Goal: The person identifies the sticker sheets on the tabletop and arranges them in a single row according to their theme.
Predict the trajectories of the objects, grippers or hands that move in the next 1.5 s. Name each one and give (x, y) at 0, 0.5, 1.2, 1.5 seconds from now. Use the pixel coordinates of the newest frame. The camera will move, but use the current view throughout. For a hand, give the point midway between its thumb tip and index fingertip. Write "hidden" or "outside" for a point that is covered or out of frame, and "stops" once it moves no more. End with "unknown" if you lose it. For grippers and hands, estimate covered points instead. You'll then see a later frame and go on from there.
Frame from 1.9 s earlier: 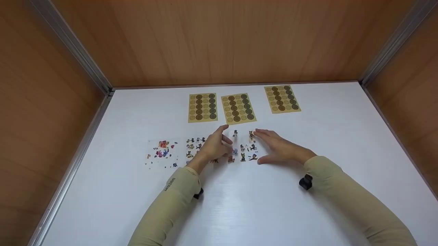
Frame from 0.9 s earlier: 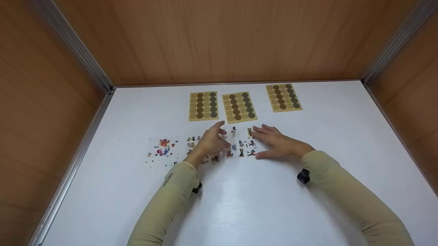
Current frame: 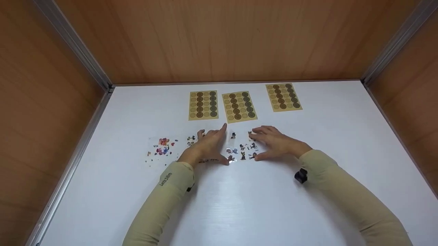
left hand: (224, 143) (223, 144) (225, 129) (228, 115)
right hand: (249, 146) (248, 147) (247, 127) (249, 109)

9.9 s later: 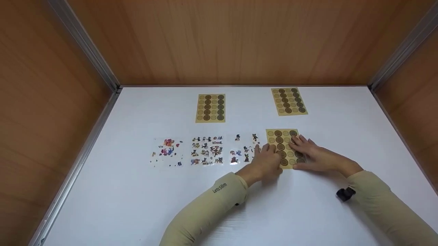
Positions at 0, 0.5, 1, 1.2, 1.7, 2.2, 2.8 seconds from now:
left hand: (278, 163) (273, 165) (272, 163) (271, 165) (272, 163) (259, 141) (203, 119)

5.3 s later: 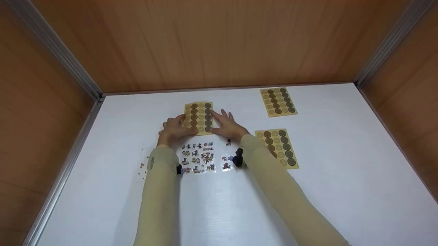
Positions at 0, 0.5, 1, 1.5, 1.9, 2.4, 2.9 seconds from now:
left hand: (187, 123) (189, 122) (189, 123) (188, 124) (187, 122) (188, 121) (191, 114)

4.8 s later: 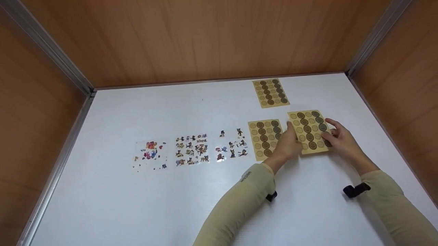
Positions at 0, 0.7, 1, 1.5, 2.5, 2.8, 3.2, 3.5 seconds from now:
left hand: (290, 133) (296, 139) (296, 141) (302, 153) (301, 152) (300, 141) (282, 128) (263, 118)
right hand: (321, 125) (313, 133) (311, 136) (310, 138) (311, 138) (313, 130) (307, 113) (292, 104)

